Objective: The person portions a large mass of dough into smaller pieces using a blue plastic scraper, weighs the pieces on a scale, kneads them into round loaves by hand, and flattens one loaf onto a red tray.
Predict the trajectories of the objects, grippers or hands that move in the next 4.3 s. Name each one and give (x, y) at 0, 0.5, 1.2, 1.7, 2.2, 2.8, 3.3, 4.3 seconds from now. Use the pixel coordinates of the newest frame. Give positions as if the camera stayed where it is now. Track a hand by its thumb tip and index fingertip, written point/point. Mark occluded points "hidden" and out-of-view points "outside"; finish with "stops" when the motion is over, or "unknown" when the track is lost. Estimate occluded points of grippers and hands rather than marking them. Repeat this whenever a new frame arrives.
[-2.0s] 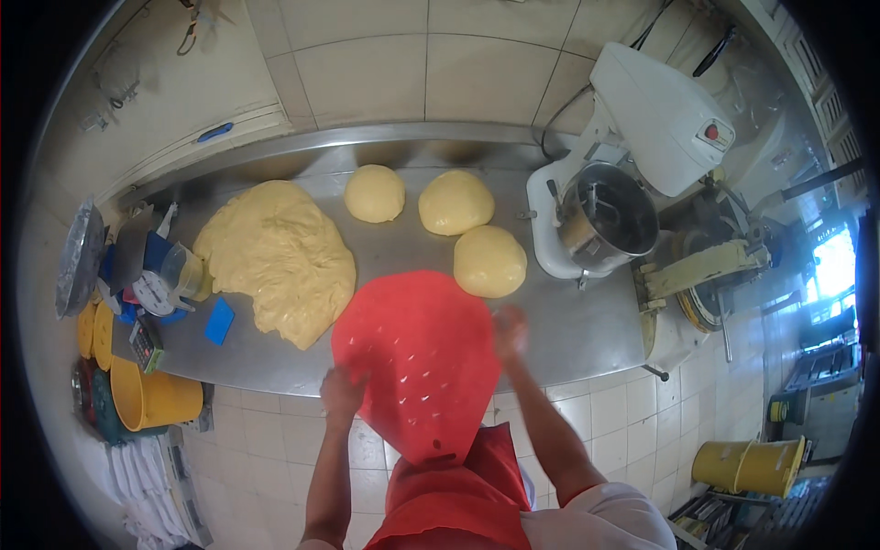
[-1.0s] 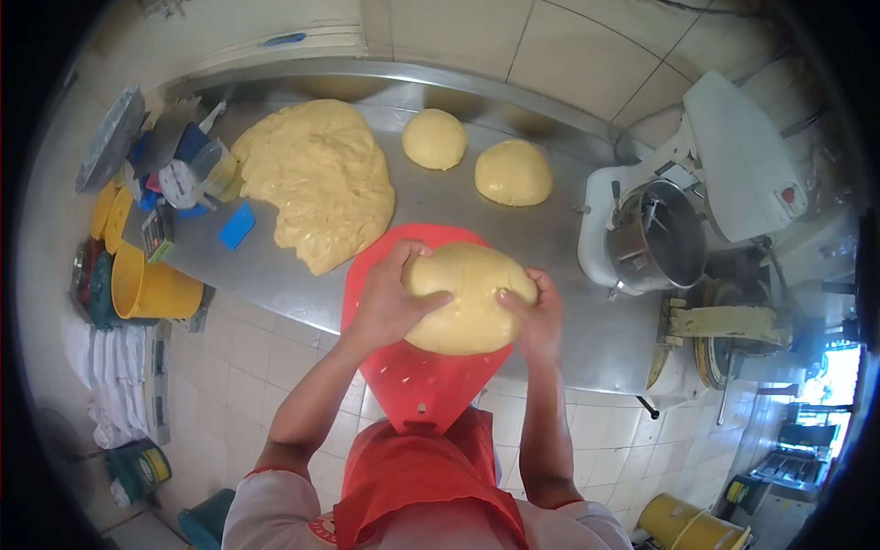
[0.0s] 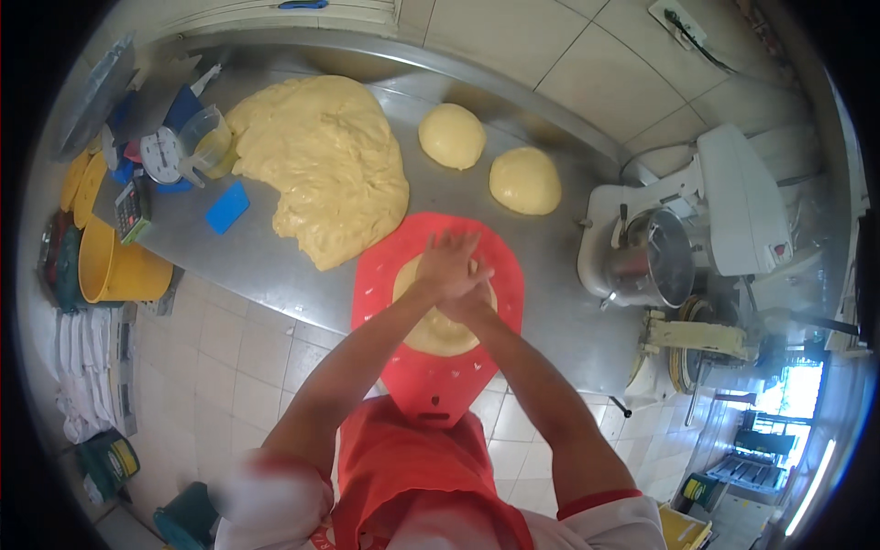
round dough loaf: (444, 302) (464, 295) (483, 299) (496, 268) (490, 287) (499, 294) (510, 286) (508, 277)
left hand: (489, 275)/(472, 245) (453, 326)/(463, 293) (488, 297)/(488, 274) (498, 264)/(511, 230) (482, 322)/(487, 289) (493, 295)/(502, 259) (520, 271)/(518, 261) (487, 335)/(494, 303)
right hand: (431, 297)/(437, 260) (461, 319)/(474, 285) (482, 312)/(494, 291) (489, 285)/(505, 235) (479, 344)/(494, 306) (484, 336)/(517, 298) (504, 290)/(525, 249) (482, 342)/(500, 296)

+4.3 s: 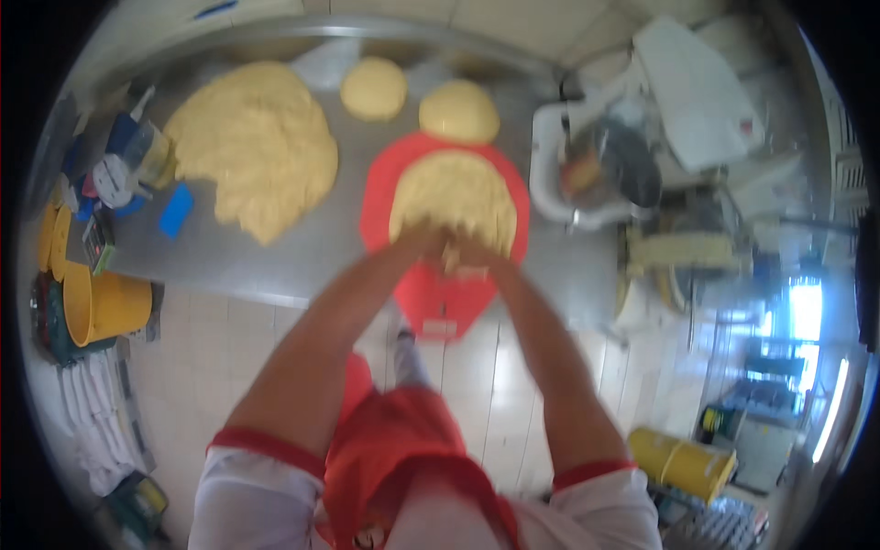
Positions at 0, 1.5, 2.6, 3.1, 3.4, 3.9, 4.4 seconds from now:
round dough loaf: (452, 212) (462, 214) (465, 233) (461, 227) (465, 217) stops
left hand: (444, 277)/(448, 244) (485, 190)/(480, 176) (459, 261)/(463, 217) (473, 217)/(470, 204) (482, 205)/(489, 176) (334, 244)/(323, 226) (194, 303)/(193, 292)
right hand: (441, 286)/(453, 236) (457, 213)/(478, 182) (455, 259)/(492, 222) (457, 238)/(477, 200) (472, 216)/(493, 192) (311, 212)/(321, 188) (163, 154)/(167, 149)

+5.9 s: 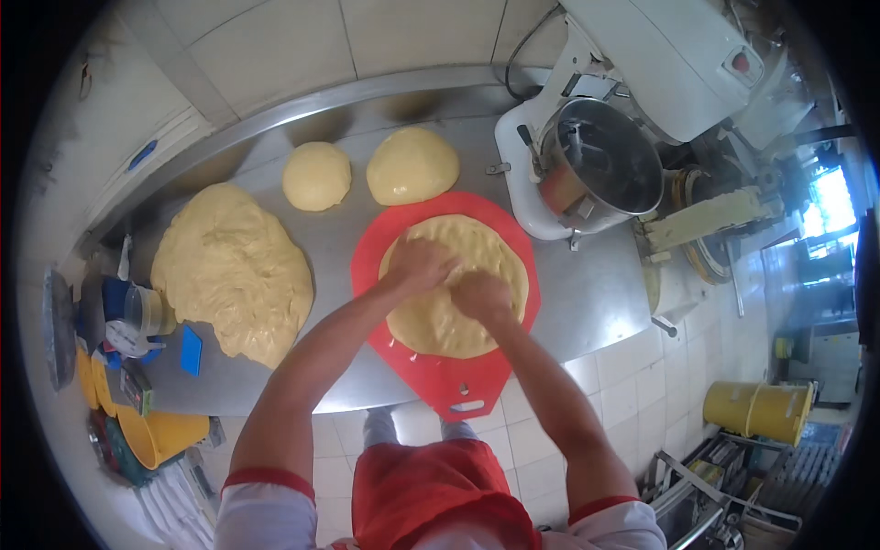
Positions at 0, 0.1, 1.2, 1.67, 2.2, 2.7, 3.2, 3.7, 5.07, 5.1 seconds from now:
red plastic tray: (445, 296) (445, 296) (445, 296) (445, 296) (438, 334) (435, 318) (435, 318) (435, 318) (452, 315) (453, 314)
round dough loaf: (452, 286) (452, 287) (458, 284) (456, 284) (444, 328) (441, 311) (430, 318) (437, 319) (456, 307) (455, 307)
left hand: (457, 259)/(448, 233) (463, 254)/(454, 225) (481, 253)/(476, 223) (483, 256)/(478, 229) (443, 294)/(434, 263) (443, 286)/(432, 251) (437, 362)/(421, 322) (452, 343)/(450, 320) (456, 258)/(450, 231) (452, 252)/(443, 227)
right hand: (454, 291)/(464, 285) (446, 255)/(455, 242) unknown

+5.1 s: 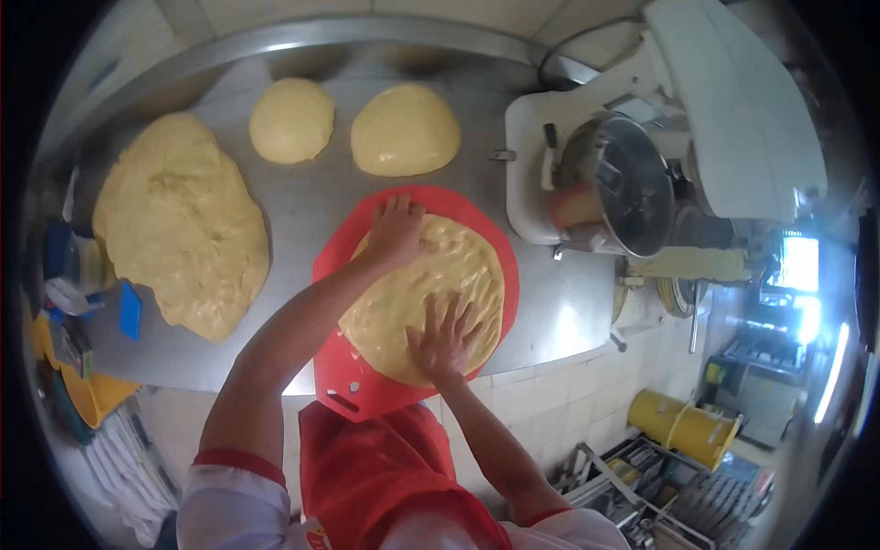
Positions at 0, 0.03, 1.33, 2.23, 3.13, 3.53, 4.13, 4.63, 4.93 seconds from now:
red plastic tray: (413, 300) (413, 299) (429, 329) (426, 316) (437, 330) (437, 310) (436, 316) (428, 312) (425, 311)
round dough loaf: (422, 300) (421, 300) (435, 342) (442, 333) (441, 354) (439, 334) (434, 337) (426, 336) (419, 331)
left hand: (430, 246)/(427, 215) (427, 238)/(421, 209) (468, 248)/(477, 234) (408, 287)/(365, 266) (445, 363)/(420, 337) (458, 290)/(440, 263) (408, 278)/(379, 253) (383, 327)/(329, 318) (393, 267)/(346, 242)
right hand: (411, 331)/(438, 297) (410, 329)/(436, 296) (417, 324)/(446, 289) (468, 365)/(481, 331) (460, 317)/(447, 280) (463, 379)/(472, 344) (442, 331)/(441, 266) (463, 364)/(468, 325) (433, 317)/(441, 277)

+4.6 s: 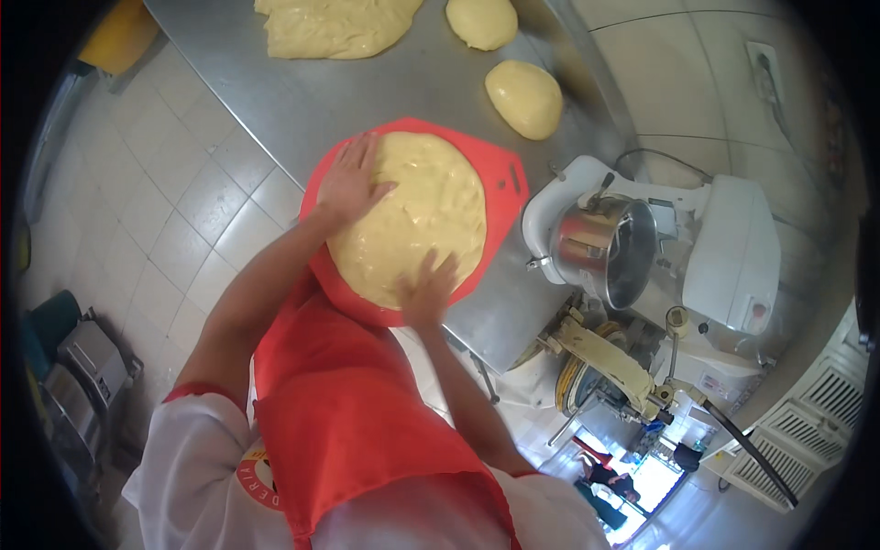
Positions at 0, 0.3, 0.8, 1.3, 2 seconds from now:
round dough loaf: (408, 220) (408, 211) (405, 204) (395, 206) (399, 214)
left hand: (391, 178)/(367, 129) (444, 151)/(436, 105) (425, 155)/(431, 121) (494, 198)/(514, 183) (474, 202)/(484, 179)
right hand: (398, 277)/(435, 249) (435, 207)/(462, 193) (388, 183)/(432, 173) (434, 270)/(447, 278) (394, 291)/(430, 310)

